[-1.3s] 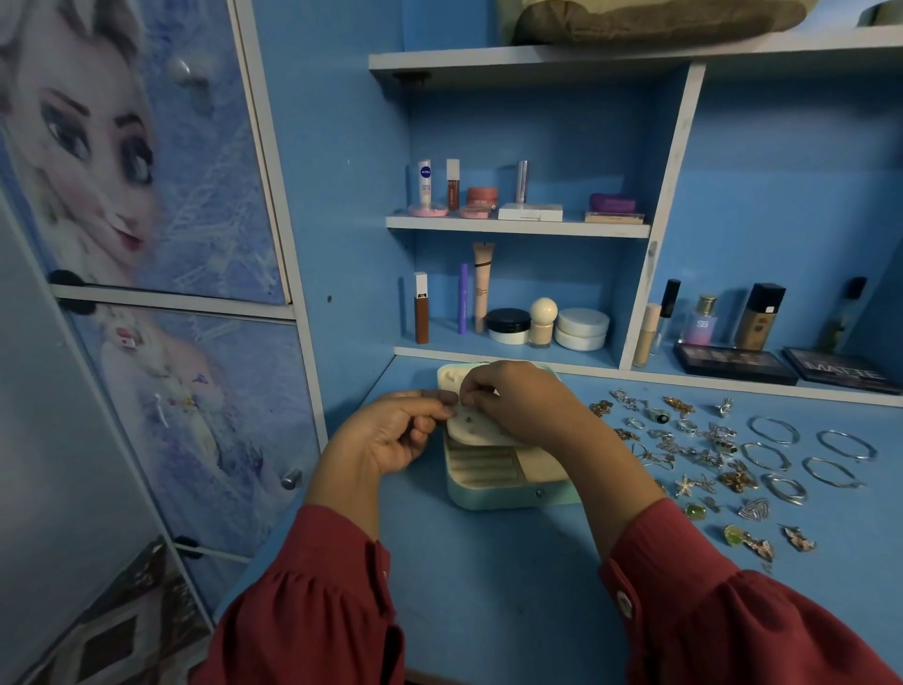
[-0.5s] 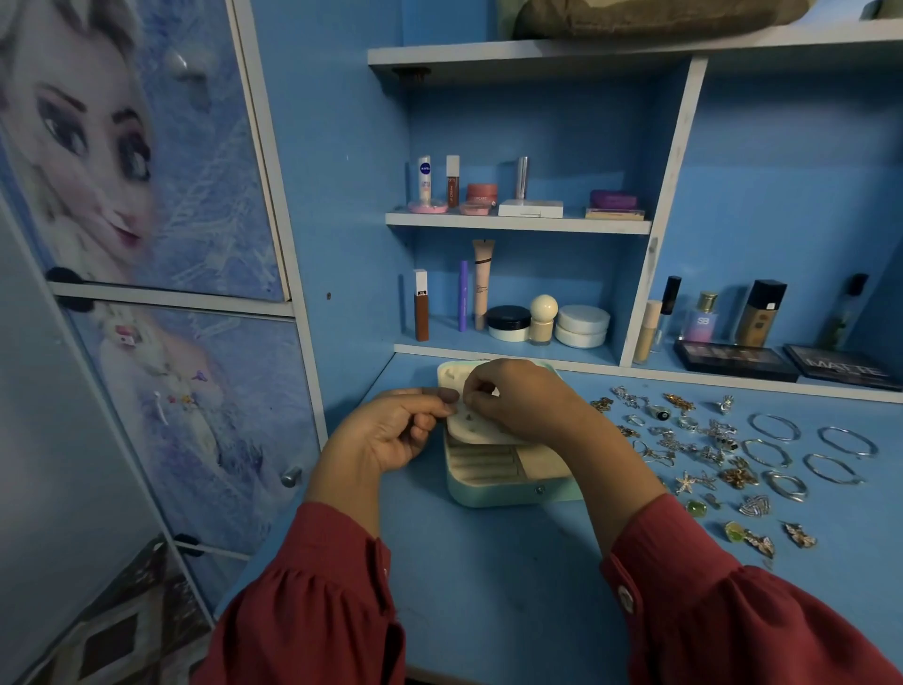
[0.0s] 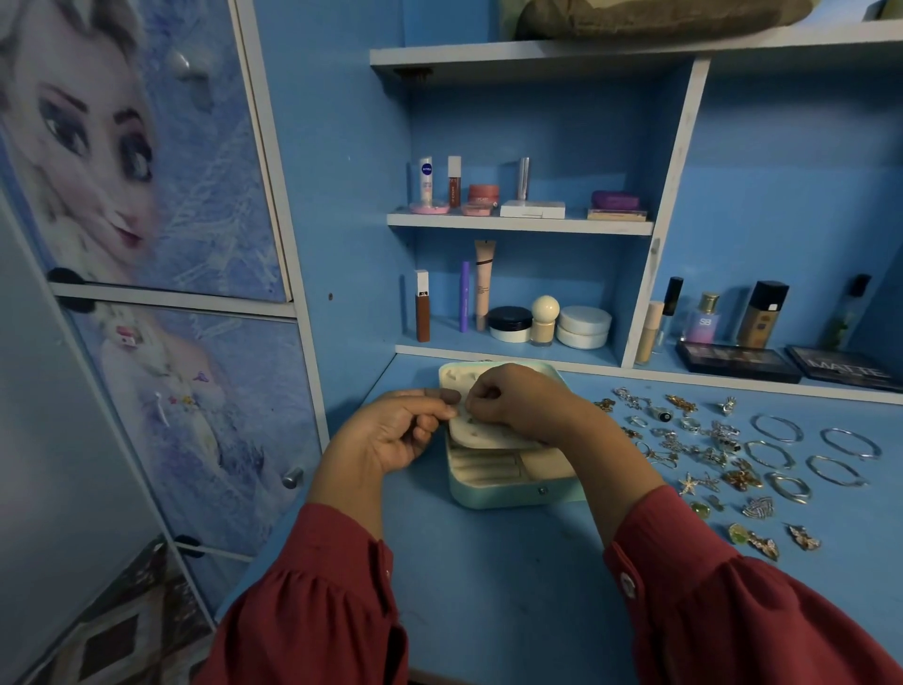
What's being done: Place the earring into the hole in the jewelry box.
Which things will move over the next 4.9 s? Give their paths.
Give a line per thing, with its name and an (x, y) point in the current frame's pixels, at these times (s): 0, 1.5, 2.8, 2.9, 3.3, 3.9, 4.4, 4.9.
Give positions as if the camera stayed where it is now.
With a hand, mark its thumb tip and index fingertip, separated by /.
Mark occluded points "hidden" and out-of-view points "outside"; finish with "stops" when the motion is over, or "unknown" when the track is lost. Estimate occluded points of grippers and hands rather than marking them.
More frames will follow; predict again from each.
mint green jewelry box with cream earring panel: (509, 449) (507, 449) (521, 417) stops
left hand: (453, 419)/(460, 400) (449, 419)/(454, 397) (463, 370)/(462, 369) (463, 368)/(462, 370) (458, 368)/(464, 365) (449, 369)/(459, 372) stops
right hand: (469, 402)/(473, 413) (472, 405)/(468, 410) (634, 465)/(629, 462) (631, 463)/(625, 461) (617, 465)/(618, 466) (611, 418)/(605, 412) (640, 464)/(624, 455) (626, 460)/(613, 452)

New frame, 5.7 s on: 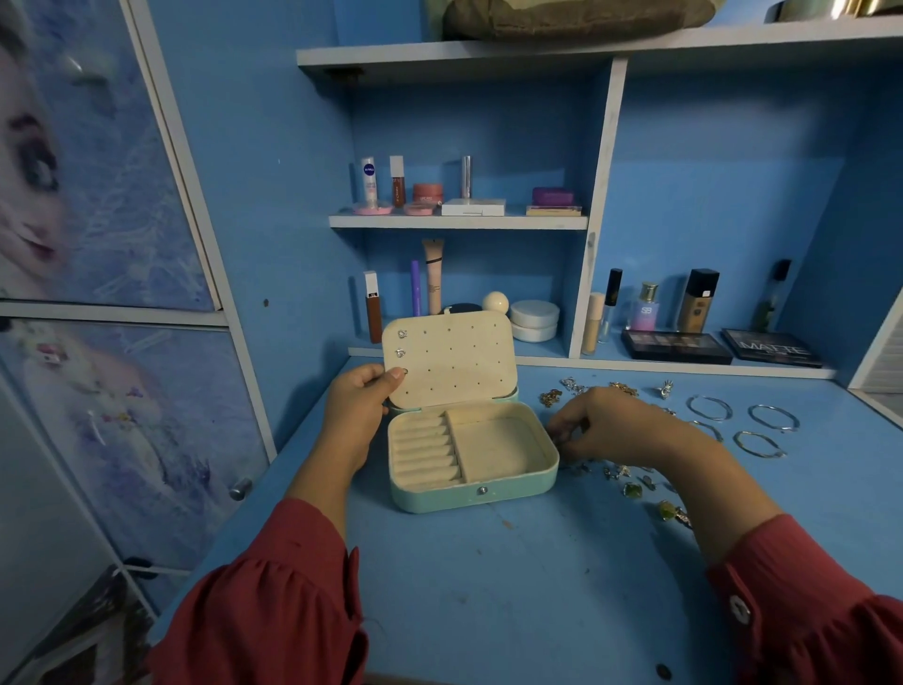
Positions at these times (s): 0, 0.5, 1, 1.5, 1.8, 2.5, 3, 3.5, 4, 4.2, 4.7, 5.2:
mint green jewelry box with cream earring panel: (463, 415) (463, 415) (463, 416) (458, 418) (459, 420) (459, 421) (462, 421) (461, 422) (466, 425) (468, 430) stops
small silver stud earring: hidden hidden (501, 380) (431, 385) (403, 393) (404, 395) (405, 393) hidden hidden hidden hidden hidden
left hand: (397, 371)/(405, 374) (397, 371)/(405, 373) (395, 376)/(402, 372) (393, 383)/(401, 369) (399, 393)/(405, 370) (396, 394)/(402, 370) (390, 390)/(401, 371) (381, 390)/(396, 382) (382, 394)/(392, 390) (383, 400)/(397, 395) (391, 397)/(392, 394) (389, 403)/(390, 392)
right hand: (556, 454)/(535, 442) (561, 433)/(553, 436) (504, 386)/(502, 382) (433, 388)/(432, 384) (408, 386)/(420, 369) (413, 393)/(421, 374) (412, 388)/(428, 369) (423, 388)/(429, 370) (516, 388)/(524, 383) (554, 417)/(552, 410) (572, 453)/(568, 452) (568, 437)/(580, 443)

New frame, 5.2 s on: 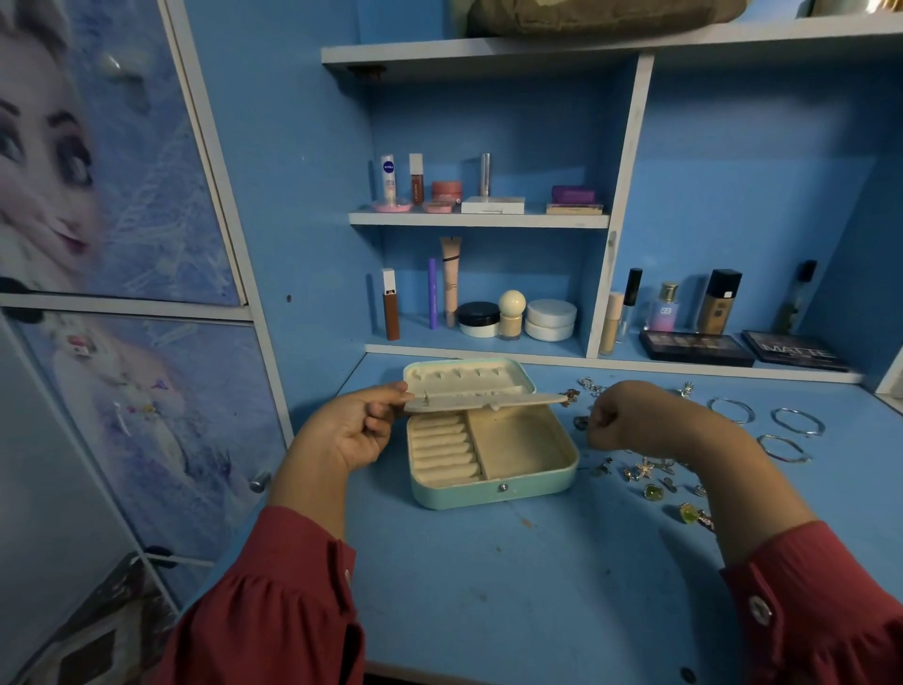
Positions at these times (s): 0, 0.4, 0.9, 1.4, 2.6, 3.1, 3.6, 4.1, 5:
tiny earring back: hidden (576, 389) (519, 366) (432, 390) (423, 393) (428, 392) hidden hidden hidden
right hand: (588, 437)/(599, 443) (586, 380)/(573, 392) (523, 367)/(517, 370) (434, 383)/(437, 394) (423, 385)/(425, 387) (429, 382)/(434, 392) stops

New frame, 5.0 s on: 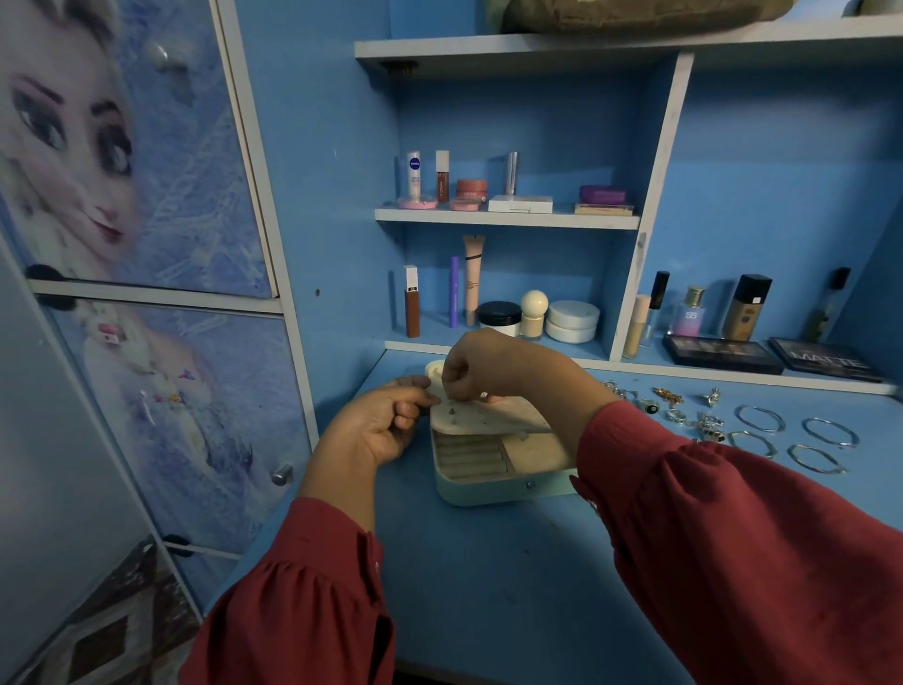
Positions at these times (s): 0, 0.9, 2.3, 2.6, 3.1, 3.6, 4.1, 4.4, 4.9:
mint green jewelry box with cream earring panel: (502, 441) (503, 441) (507, 415) stops
left hand: (431, 406)/(428, 383) (431, 406)/(428, 384) (445, 372)/(449, 382) (456, 392)/(455, 383) stops
right hand: (456, 386)/(452, 388) (453, 379)/(450, 387) (578, 420)/(550, 393) (573, 424)/(560, 393) (584, 421)/(572, 412) (581, 421)/(571, 409) (613, 441)/(606, 429) (618, 485)/(613, 471) (621, 451)/(615, 451)

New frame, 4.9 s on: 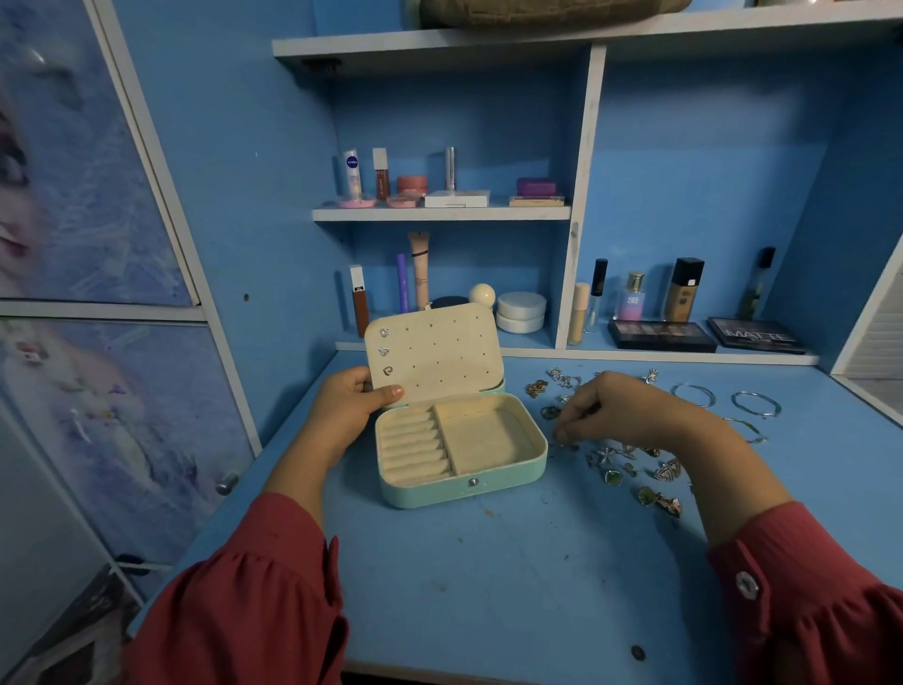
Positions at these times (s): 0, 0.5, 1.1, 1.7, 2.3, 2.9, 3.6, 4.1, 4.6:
mint green jewelry box with cream earring panel: (451, 410) (451, 410) (451, 410) (452, 410) (444, 414) (444, 414) (448, 418) (447, 430) (449, 435)
silver star-shaped earring: hidden (594, 461) (591, 444) (505, 392) (426, 344) (419, 337) (422, 336) (424, 353) hidden
left hand: (400, 389)/(400, 375) (399, 390)/(400, 375) (399, 391)/(400, 375) (400, 383)/(399, 370) (390, 369)/(396, 374) (391, 375)/(398, 375) (397, 379)/(401, 375) (382, 338)/(402, 334) (426, 386)/(429, 387)
right hand: (556, 436)/(551, 436) (586, 464)/(589, 455) (586, 445)/(589, 444) (571, 375)/(572, 375) (429, 351)/(427, 338) (428, 337)/(425, 332) (429, 330)/(440, 302) (435, 345)/(448, 335) (453, 393)/(464, 387)

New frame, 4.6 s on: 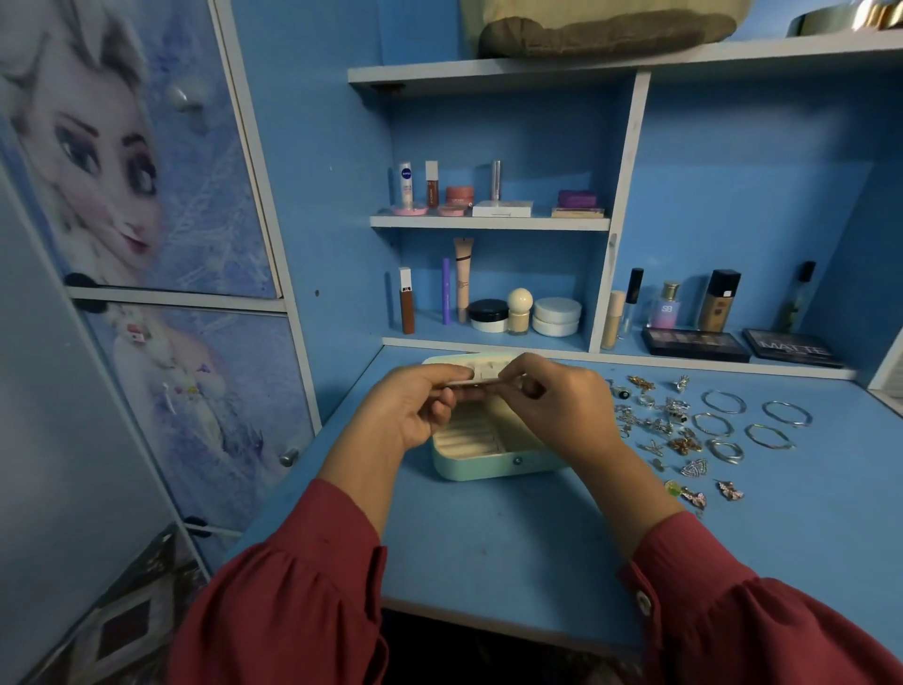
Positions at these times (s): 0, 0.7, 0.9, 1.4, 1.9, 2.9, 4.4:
left hand: (472, 378)/(474, 379) (471, 422)/(479, 411) (470, 424)/(478, 410) (471, 425)/(479, 412) (473, 415)/(477, 405) (473, 424)/(469, 407) (470, 417)/(465, 407)
right hand: (496, 385)/(507, 380) (608, 447)/(600, 452) (603, 452)/(599, 456) (595, 389)/(590, 397) (480, 396)/(479, 388) (481, 408)/(480, 403) (479, 403)/(477, 406)

